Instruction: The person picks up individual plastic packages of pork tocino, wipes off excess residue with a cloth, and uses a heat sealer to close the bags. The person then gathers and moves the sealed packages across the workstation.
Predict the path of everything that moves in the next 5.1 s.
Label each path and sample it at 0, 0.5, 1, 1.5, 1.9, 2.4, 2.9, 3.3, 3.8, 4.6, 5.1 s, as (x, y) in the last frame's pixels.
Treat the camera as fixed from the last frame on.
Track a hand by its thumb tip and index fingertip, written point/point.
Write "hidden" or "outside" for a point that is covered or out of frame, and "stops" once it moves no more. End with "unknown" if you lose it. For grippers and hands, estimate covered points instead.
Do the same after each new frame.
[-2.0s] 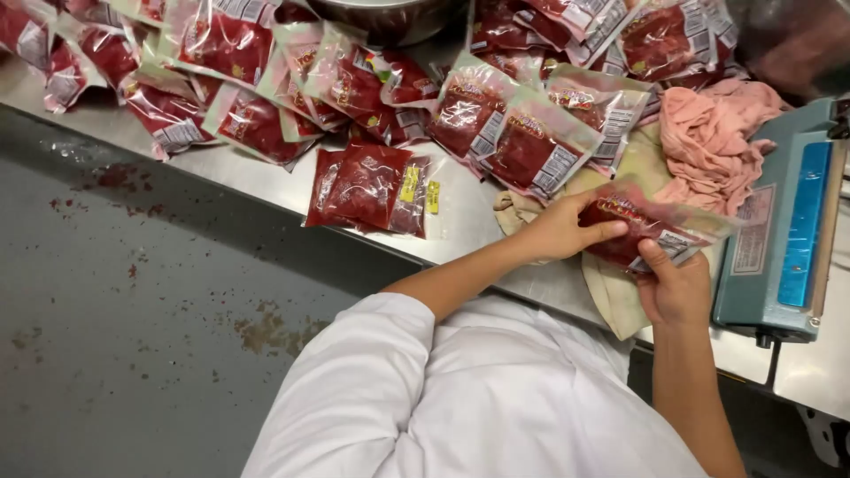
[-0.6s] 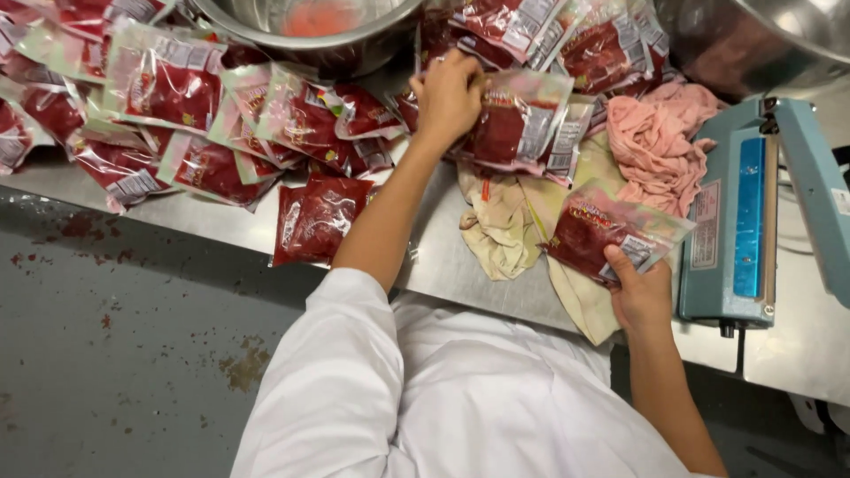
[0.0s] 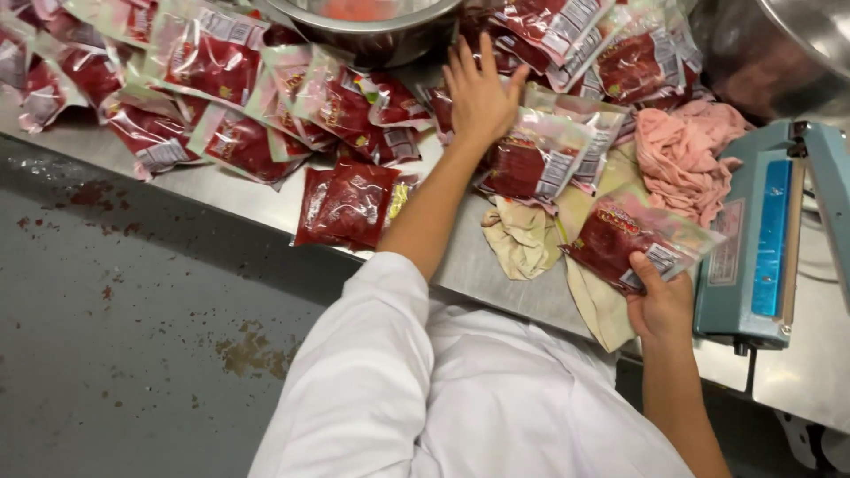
red pork tocino packet: (635, 243) (641, 238) (624, 237) (619, 245) (626, 247) (626, 240) (631, 241) (628, 240) (632, 240) (632, 239) (614, 249)
red pork tocino packet: (458, 117) (483, 115) stops
large pink cloth: (681, 162) (681, 162) (681, 162) (681, 162) (699, 182) (696, 172) (644, 165) (641, 161) (676, 177) (667, 167) (618, 187)
left hand: (526, 64)/(482, 33) (562, 106)/(556, 60) (596, 190)/(599, 197) (644, 150)/(669, 128) (674, 156)/(706, 141) (694, 137)/(680, 130) (610, 200)/(602, 212) (612, 201)/(605, 214) (611, 191)/(614, 206) (605, 194)/(599, 205) (603, 203)/(594, 207)
right hand: (635, 255)/(648, 235) (639, 249)/(652, 229) (680, 235)/(672, 225) (675, 258)/(658, 262) (678, 263)/(659, 259) (683, 253)/(667, 248) (676, 166)/(665, 148) (681, 151)/(674, 167) (759, 229)/(705, 218) (729, 155)/(727, 155) (595, 233)/(621, 175)

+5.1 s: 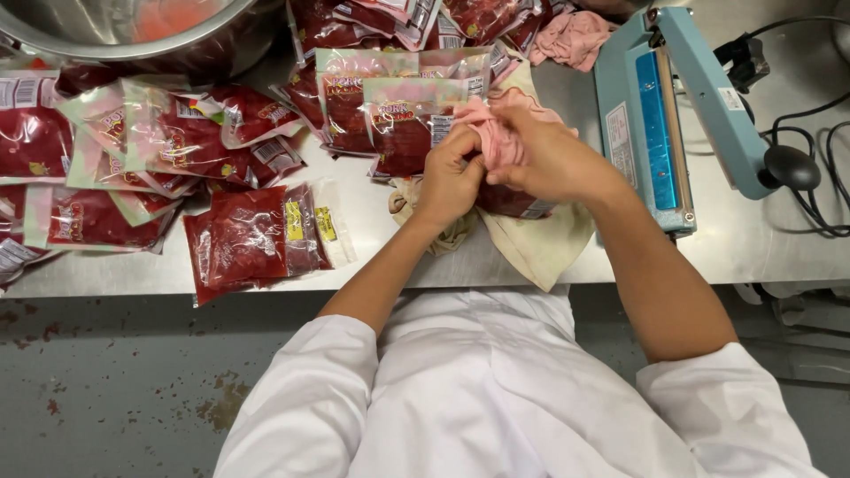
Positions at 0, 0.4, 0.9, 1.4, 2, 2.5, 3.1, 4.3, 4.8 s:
red pork tocino packet: (515, 194) (522, 192) (527, 181) (517, 181) (643, 187) (641, 119) (634, 116) stops
large pink cloth: (502, 129) (518, 140) (572, 159) (522, 91) stops
blue heat sealer arm with black knob: (715, 102) (715, 102) (715, 102) (715, 102) (715, 102) (715, 102) (684, 105) stops
left hand: (490, 151)/(483, 159) (501, 158)/(499, 164) (490, 153)/(490, 158) (489, 151)/(492, 154) (625, 184)/(605, 173) (623, 117)/(602, 106) (621, 114)/(599, 105) (597, 97)/(605, 109) (611, 91)/(617, 103)
right hand: (491, 186)/(497, 118) (521, 188)/(526, 166) (589, 173)/(590, 159) (541, 172)/(541, 174) (698, 179)/(705, 204) (836, 63)/(796, 77) (726, 176)/(723, 159) (723, 177)/(718, 156) (722, 180)/(715, 158)

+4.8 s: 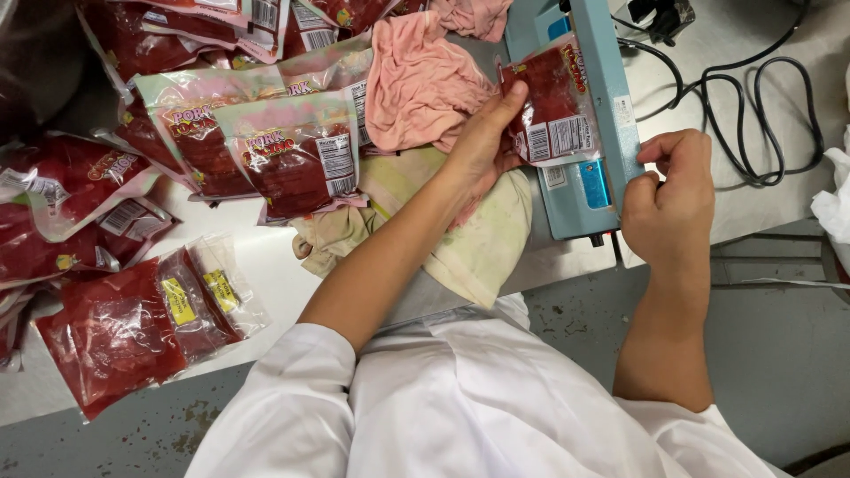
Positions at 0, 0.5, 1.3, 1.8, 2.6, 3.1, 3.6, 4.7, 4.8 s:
red pork tocino packet: (552, 104) (551, 104) (551, 103) (552, 103) (552, 98) (457, 195) (453, 198) (517, 233) (529, 222)
blue heat sealer arm with black knob: (607, 93) (606, 90) (603, 89) (604, 92) (636, 82) (636, 96) stops
left hand: (524, 85)/(535, 88) (536, 102)/(532, 94) (513, 85)/(522, 85) (511, 82)/(520, 81) (548, 89)/(532, 78) (440, 199)/(429, 153) (427, 204)/(415, 170) (502, 226)/(495, 203) (516, 215)/(511, 196)
right hand: (655, 184)/(646, 160) (657, 182)/(647, 157) (649, 183)/(642, 156) (651, 182)/(642, 156) (729, 109)/(739, 97) (499, 200)/(491, 191) (485, 191)/(494, 196) (564, 223)/(562, 230) (609, 224)/(593, 225)

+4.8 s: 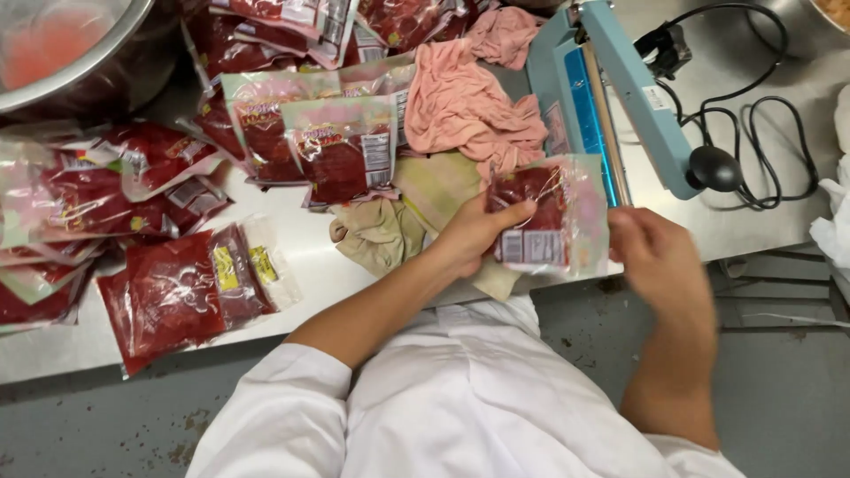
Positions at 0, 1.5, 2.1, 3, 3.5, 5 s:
red pork tocino packet: (545, 215) (578, 98) (575, 99) (586, 104) (499, 179) (458, 215)
blue heat sealer arm with black knob: (641, 100) (616, 102) (616, 101) (643, 89) (642, 102) (642, 102)
left hand: (534, 206)/(529, 195) (558, 102)/(553, 111) (556, 100)/(554, 110) (576, 97)/(560, 95) (488, 153)/(495, 145) (467, 229)/(459, 173)
right hand: (618, 216)/(603, 221) (659, 180)/(650, 157) (658, 179)/(649, 158) (701, 108)/(705, 101) (571, 179)/(546, 173) (479, 215)/(501, 164)

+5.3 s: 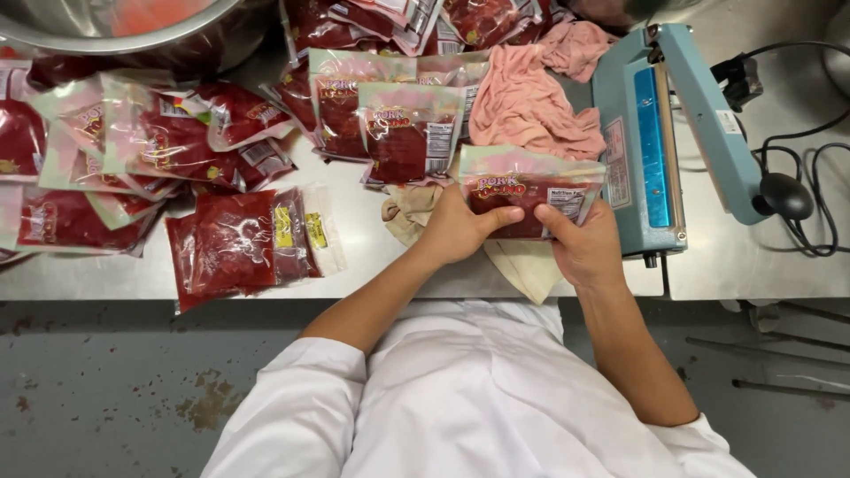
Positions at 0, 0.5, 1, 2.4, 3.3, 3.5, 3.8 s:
red pork tocino packet: (527, 193) (503, 182) outside (500, 40) stops
red pork tocino packet: (452, 73) (452, 73) (452, 73) (493, 75) (487, 158) stops
red pork tocino packet: (409, 131) (409, 131) (411, 136) (385, 136) stops
red pork tocino packet: (345, 97) (345, 97) (335, 86) (347, 76) stops
left hand: (526, 211)/(512, 185) (508, 201)/(491, 178) (402, 100)/(402, 88) (440, 36)/(457, 36) (467, 143)/(450, 128) (465, 137)/(463, 126) (451, 134)/(450, 122)
right hand: (532, 207)/(545, 180) (509, 199)/(515, 160) (514, 12)/outside (521, 63)/(535, 61) (529, 140)/(530, 136) (530, 143)/(531, 133) (518, 153)/(516, 148)

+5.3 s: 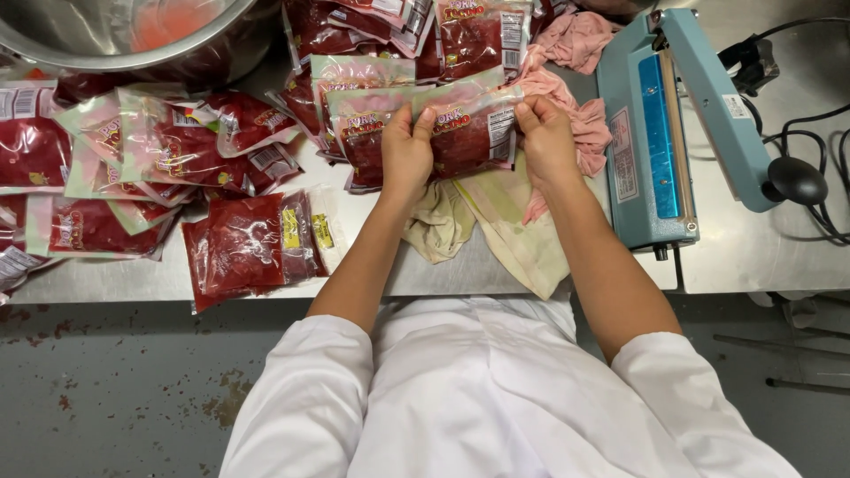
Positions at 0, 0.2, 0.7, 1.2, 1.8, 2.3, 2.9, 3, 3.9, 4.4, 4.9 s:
red pork tocino packet: (465, 127) (466, 126) (470, 128) (471, 130) (479, 134) (492, 148) (492, 159) (492, 159) (526, 153) (516, 165) (519, 160)
left hand: (429, 109)/(436, 103) (433, 108)/(435, 104) (433, 109)/(438, 113) (432, 110)/(438, 115) (436, 110)/(440, 112) (453, 114)/(459, 117) (460, 124)/(465, 129) (461, 127)/(465, 131) (493, 122)/(496, 127) (494, 118)/(496, 118) (503, 123)/(506, 128)
right hand: (519, 103)/(510, 106) (518, 101)/(513, 102) (518, 104)/(516, 109) (518, 107)/(516, 112) (530, 127)/(536, 127) (541, 155)/(556, 131) (536, 168)/(543, 151) (538, 165)/(541, 157) (590, 176)/(631, 133) (561, 171)/(568, 165) (553, 182)/(563, 159)

